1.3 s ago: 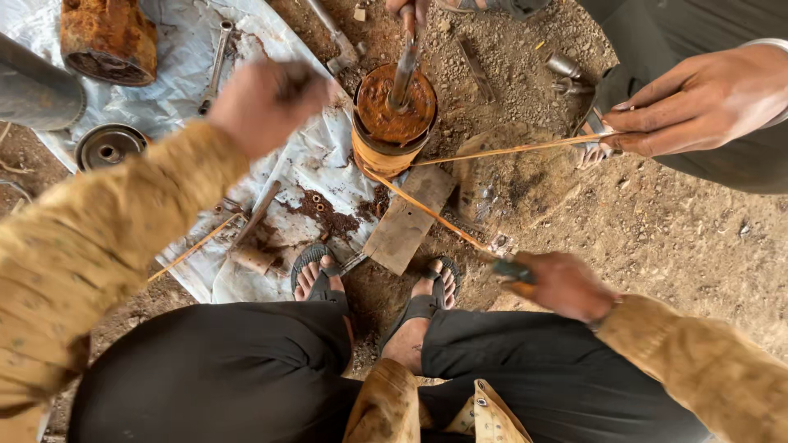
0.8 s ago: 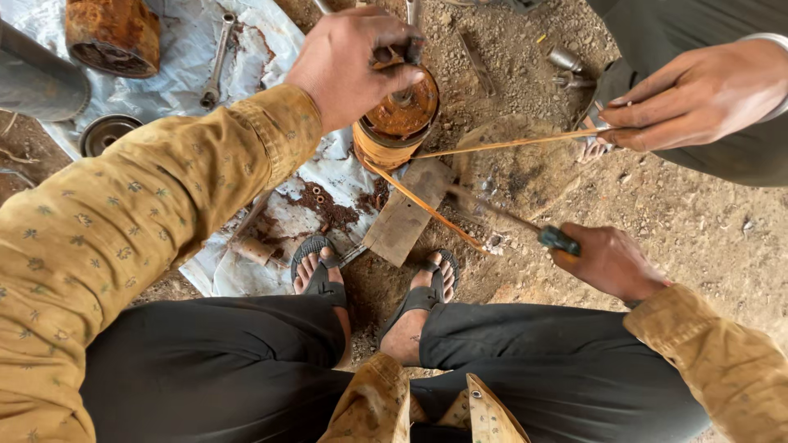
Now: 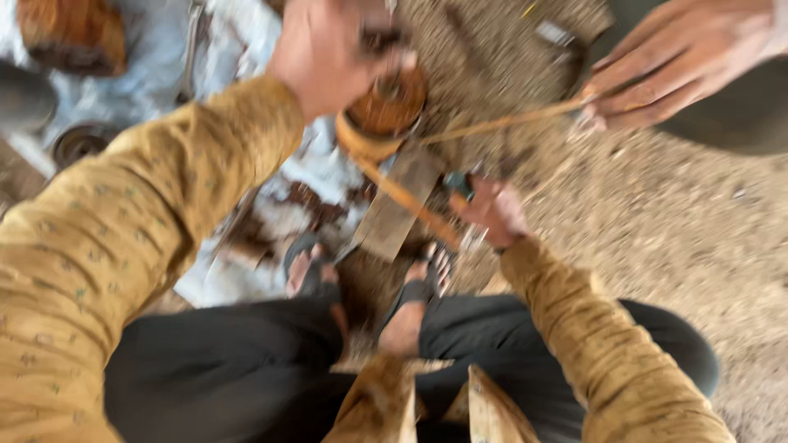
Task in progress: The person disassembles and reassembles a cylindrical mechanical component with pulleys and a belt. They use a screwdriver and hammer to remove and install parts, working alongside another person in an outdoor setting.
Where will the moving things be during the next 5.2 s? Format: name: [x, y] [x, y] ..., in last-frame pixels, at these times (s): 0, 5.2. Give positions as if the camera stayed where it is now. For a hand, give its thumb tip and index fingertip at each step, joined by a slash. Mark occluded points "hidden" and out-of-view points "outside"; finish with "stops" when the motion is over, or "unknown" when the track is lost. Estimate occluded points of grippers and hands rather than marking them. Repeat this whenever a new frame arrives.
green-handled screwdriver: [453, 181] [418, 159]
left hand: [415, 60]/[402, 29] [393, 57]/[396, 33]
right hand: [458, 196]/[474, 196] [413, 183]/[436, 186]

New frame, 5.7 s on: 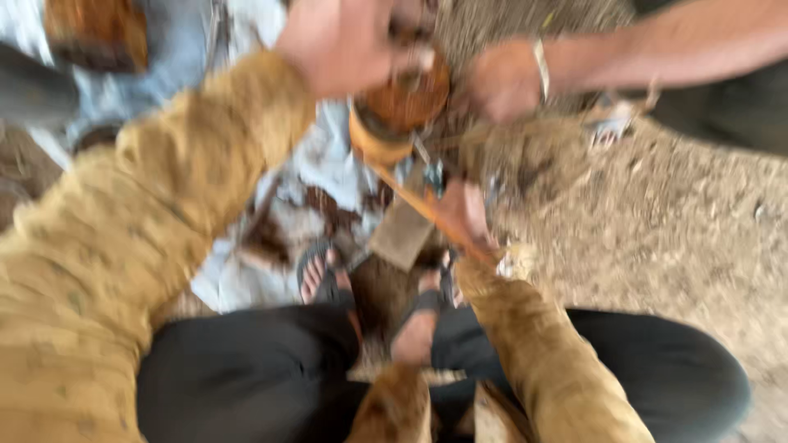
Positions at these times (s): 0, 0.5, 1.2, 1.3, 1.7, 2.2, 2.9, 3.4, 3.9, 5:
green-handled screwdriver: [430, 170] [435, 168] [457, 214] stops
rusty round impeller disc: [406, 89] [406, 89] [406, 89] [399, 65] [401, 63] [415, 27] [412, 48] outside outside [47, 175]
left hand: [427, 51]/[417, 24] outside/[364, 12] outside/[374, 19] outside/[394, 36] [448, 22]/[373, 20] outside outside/[356, 22] unknown
right hand: [424, 181]/[442, 174] [432, 192]/[449, 171] [457, 34]/[442, 51] [451, 9]/[431, 39] [438, 12]/[420, 28] outside/[450, 4] [454, 48]/[439, 10] outside outside [579, 156]/[574, 173]

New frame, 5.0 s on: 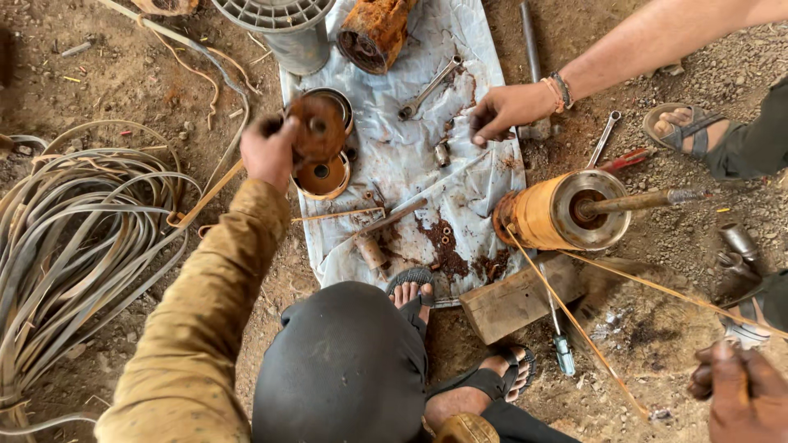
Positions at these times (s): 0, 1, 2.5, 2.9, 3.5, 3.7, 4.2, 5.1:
rusty round impeller disc: [314, 127] [320, 167] stops
left hand: [294, 119]/[287, 119] [300, 167]/[295, 166] [320, 178]/[312, 157] [321, 177]/[315, 162] [367, 172]/[363, 159] [325, 158]/[320, 153] [359, 165]/[348, 154] [451, 182]/[453, 170]
right hand: [723, 358]/[704, 368] [606, 363]/[610, 357] [581, 359]/[586, 353] [574, 365]/[582, 358] [588, 376]/[587, 360] [574, 355]/[573, 347] [570, 368]/[575, 357] [551, 384]/[564, 364]

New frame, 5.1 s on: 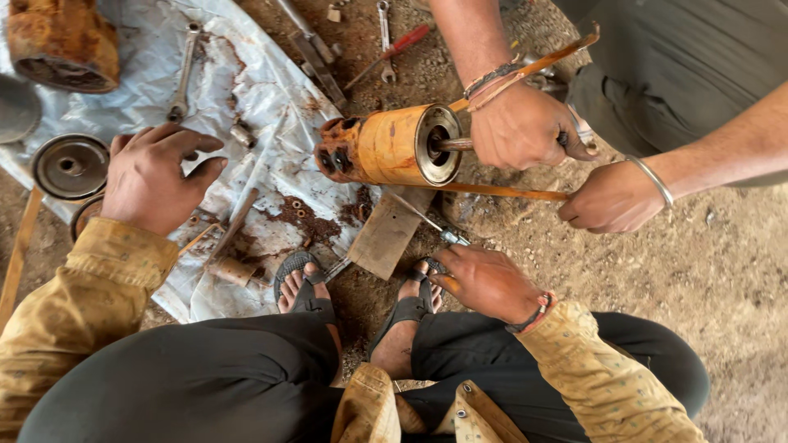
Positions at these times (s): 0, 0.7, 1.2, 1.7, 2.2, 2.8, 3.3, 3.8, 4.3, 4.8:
orange cylindrical pump assembly with shaft: [392, 146] [392, 146] [392, 146] [392, 146] [392, 146] [417, 131] [423, 141] [419, 154] stops
left hand: [221, 166]/[215, 154] [245, 191]/[240, 177] [280, 124]/[259, 130] [357, 115]/[343, 114] [344, 143]/[326, 155] [320, 99]/[323, 113] [323, 96]/[335, 123] [331, 112]/[337, 137] stops
right hand: [436, 283]/[441, 259] [348, 410]/[328, 359] [434, 391]/[421, 351] unknown

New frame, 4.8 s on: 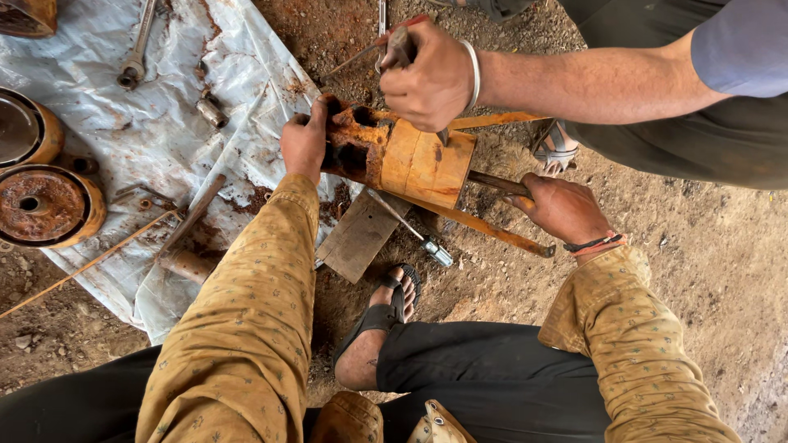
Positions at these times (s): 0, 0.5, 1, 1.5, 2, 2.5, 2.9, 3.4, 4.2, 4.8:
right hand: [512, 202]/[528, 193] [518, 205]/[530, 195] [522, 209]/[535, 199] [522, 209]/[534, 202] [525, 208]/[533, 198] [525, 209]/[534, 199] [524, 209]/[537, 202] [524, 210]/[540, 203] [524, 208]/[541, 201] [510, 207]/[527, 166]

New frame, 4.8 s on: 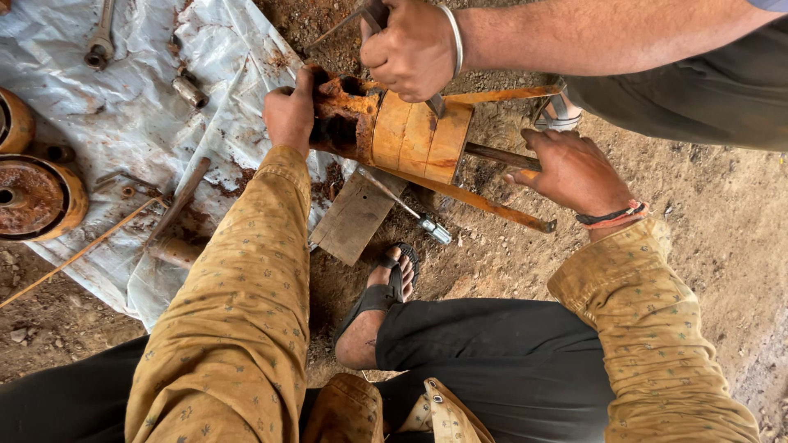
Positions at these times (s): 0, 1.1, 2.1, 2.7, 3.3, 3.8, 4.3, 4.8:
orange cylindrical pump assembly with shaft: [398, 132] [397, 132] [397, 131] [396, 130] [380, 125] [367, 111] [376, 110] [386, 100]
wooden block: [356, 215] [356, 215] [356, 215] [356, 215] [356, 215] [356, 215] [356, 215] [342, 186]
left hand: [306, 69]/[310, 100] [306, 67]/[305, 100] [307, 67]/[307, 100] [307, 65]/[302, 97] [294, 69]/[301, 95] [274, 51]/[275, 84] [274, 41]/[284, 80] [283, 40]/[285, 69]
right hand: [509, 180]/[527, 135] [466, 192]/[500, 99] [444, 192]/[479, 100] [438, 190]/[475, 97] [426, 186]/[456, 95] [409, 170]/[442, 76] [419, 158]/[453, 111] [427, 145]/[448, 132]

